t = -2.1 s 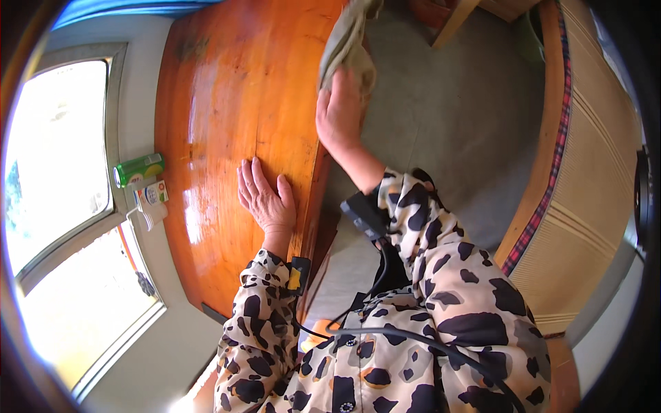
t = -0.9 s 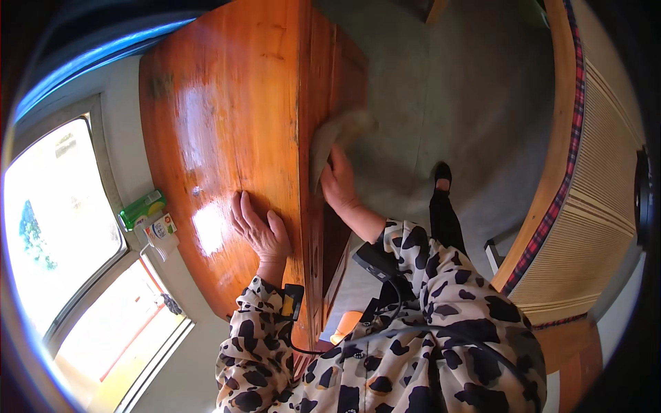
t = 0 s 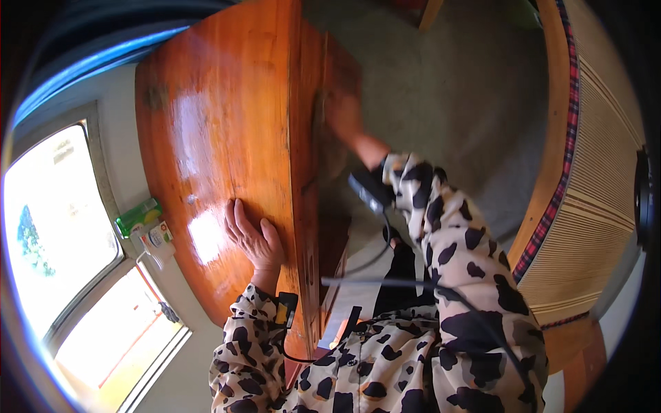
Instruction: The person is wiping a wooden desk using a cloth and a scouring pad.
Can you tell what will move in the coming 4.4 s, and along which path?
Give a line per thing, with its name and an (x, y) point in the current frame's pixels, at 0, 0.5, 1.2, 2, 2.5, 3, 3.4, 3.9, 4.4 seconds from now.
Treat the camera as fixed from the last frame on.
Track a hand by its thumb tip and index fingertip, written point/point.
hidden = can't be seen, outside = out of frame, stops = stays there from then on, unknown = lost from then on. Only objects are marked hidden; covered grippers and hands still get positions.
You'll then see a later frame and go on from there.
beige frayed cloth: (324, 124) (349, 109) (347, 78) (332, 158) (305, 159) (306, 216) (309, 282) (330, 219) (326, 223)
right hand: (333, 93)/(334, 92) (343, 114)/(338, 111) (349, 95)/(348, 91) (324, 156)/(325, 143) (302, 173)/(317, 167) (303, 222)/(321, 209) (305, 283)/(316, 272) (328, 230)/(330, 216) (327, 232)/(328, 219)

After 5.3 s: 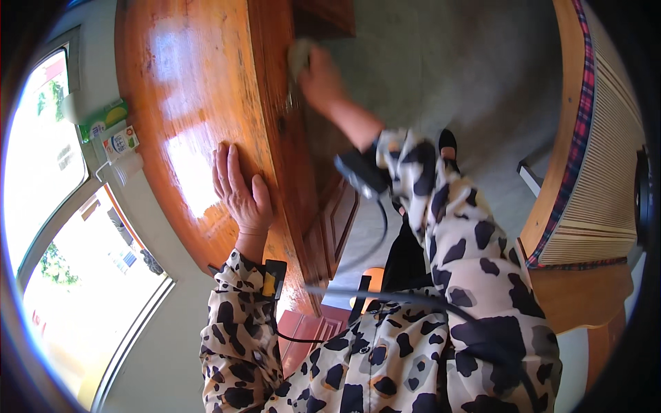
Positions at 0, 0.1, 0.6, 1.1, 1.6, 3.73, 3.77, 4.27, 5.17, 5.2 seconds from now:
beige frayed cloth: (299, 60) (296, 15) (305, 97) (295, 179) (304, 212) (331, 249) (331, 256) (328, 204) (326, 258) (331, 261)
right hand: (300, 71)/(303, 51) (295, 28)/(298, 16) (303, 94)/(293, 75) (298, 177)/(291, 158) (303, 204)/(298, 188) (329, 261)/(330, 255) (329, 264)/(330, 258) (317, 216)/(324, 204) (316, 281)/(320, 277) (319, 281)/(323, 278)

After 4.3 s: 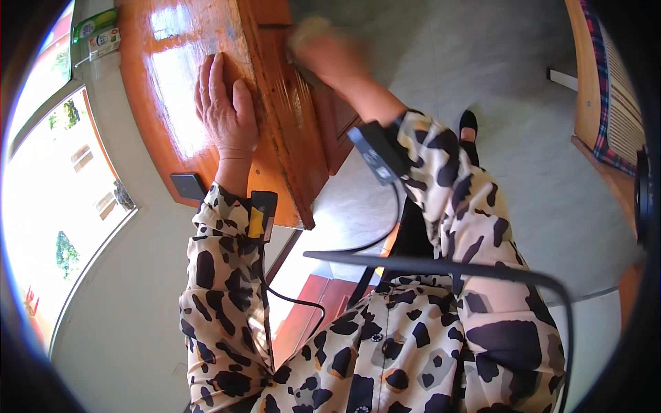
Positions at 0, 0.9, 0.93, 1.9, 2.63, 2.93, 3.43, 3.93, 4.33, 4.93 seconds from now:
beige frayed cloth: (308, 39) (325, 154) (333, 161) (320, 158) outside (361, 4) outside (385, 10) outside outside
gray steel wool scouring pad: (123, 195) (123, 195) (123, 195) (123, 195) (123, 195) (146, 157) (117, 40) (567, 72) (513, 116) (432, 64)
left hand: (239, 83)/(219, 55) (230, 98)/(211, 69) (230, 98)/(212, 69) (246, 94)/(226, 70) (143, 135)/(134, 138) (144, 160)/(141, 167) (161, 54)/(128, 60) (531, 101)/(538, 68) outside outside
right hand: (295, 60)/(306, 53) (312, 190)/(318, 188) (317, 192)/(324, 190) (333, 168)/(330, 163) (375, 32)/(361, 8) (407, 44)/(393, 14) (417, 34)/(400, 3) (549, 74)/(542, 54) (524, 127)/(519, 106) (474, 82)/(478, 62)

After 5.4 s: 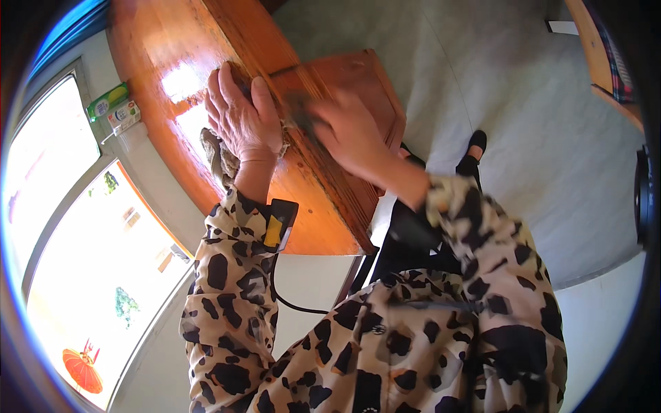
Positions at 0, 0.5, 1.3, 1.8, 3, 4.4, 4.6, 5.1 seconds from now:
beige frayed cloth: (217, 153) (217, 152) (212, 154) (214, 155) (216, 149) hidden (236, 118) (221, 110)
gray steel wool scouring pad: (302, 114) (273, 75) (293, 137) (325, 172) (248, 205) (340, 254) (285, 225) (388, 221)
left hand: (259, 81)/(223, 65) (259, 81)/(223, 66) (256, 81)/(219, 67) (251, 76)/(217, 64) (248, 66)/(222, 54) unknown
right hand: (321, 134)/(314, 118) (299, 97)/(295, 86) (328, 144)/(320, 130) (351, 179)/(342, 166) (314, 161)/(307, 149) (369, 236)/(362, 231) (344, 187)/(333, 179) (401, 201)/(401, 183)

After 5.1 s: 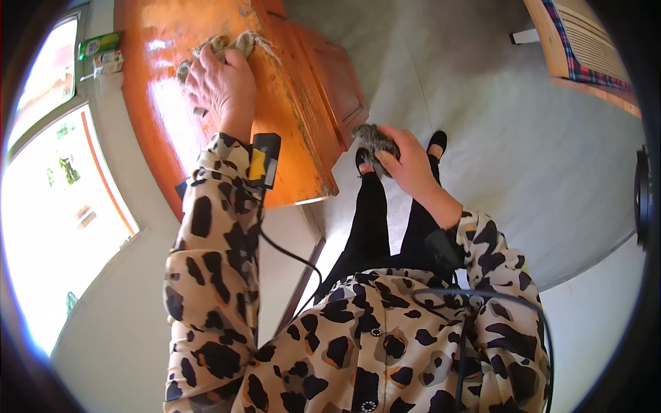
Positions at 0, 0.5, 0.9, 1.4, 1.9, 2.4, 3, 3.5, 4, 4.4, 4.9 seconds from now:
beige frayed cloth: (217, 50) (225, 52) (228, 57) (223, 68) (221, 66) (219, 65) (219, 64) (220, 61) stops
gray steel wool scouring pad: (375, 146) (314, 45) (314, 46) (338, 129) (346, 143) (346, 149) (348, 153) (336, 152) (336, 152) (327, 133) (330, 117)
left hand: (231, 52)/(208, 46) (236, 57)/(211, 51) (239, 66)/(214, 57) (234, 76)/(211, 68) (235, 72)/(211, 64) (230, 70)/(206, 62) (228, 68)/(203, 60) (227, 65)/(203, 58) stops
right hand: (377, 156)/(377, 136) (322, 59)/(322, 50) (322, 62)/(320, 51) (348, 140)/(344, 123) (348, 151)/(344, 135) (346, 155)/(343, 139) (350, 161)/(345, 147) (343, 165)/(337, 147) (343, 158)/(337, 146) (335, 145)/(331, 133) (339, 132)/(335, 121)

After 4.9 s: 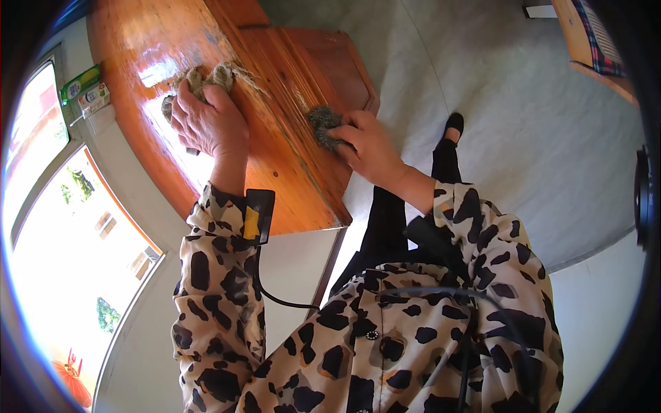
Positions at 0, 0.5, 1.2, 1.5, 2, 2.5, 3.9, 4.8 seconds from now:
beige frayed cloth: (199, 82) (201, 81) (201, 83) (200, 82) (198, 83) (201, 74) (205, 84) (227, 76)
gray steel wool scouring pad: (325, 126) (301, 76) (321, 121) (317, 115) (343, 149) (344, 168) (342, 170) (303, 80)
left hand: (208, 86)/(183, 82) (209, 85)/(184, 81) (211, 87)/(186, 81) (210, 87)/(185, 82) (206, 87)/(182, 81) (210, 77)/(184, 73) (218, 87)/(192, 82) (247, 92)/(222, 76)
right hand: (336, 141)/(330, 131) (303, 90)/(299, 73) (329, 127)/(323, 122) (327, 123)/(319, 114) (344, 155)/(342, 144) (347, 176)/(348, 163) (347, 173)/(342, 162) (308, 112)/(310, 104)

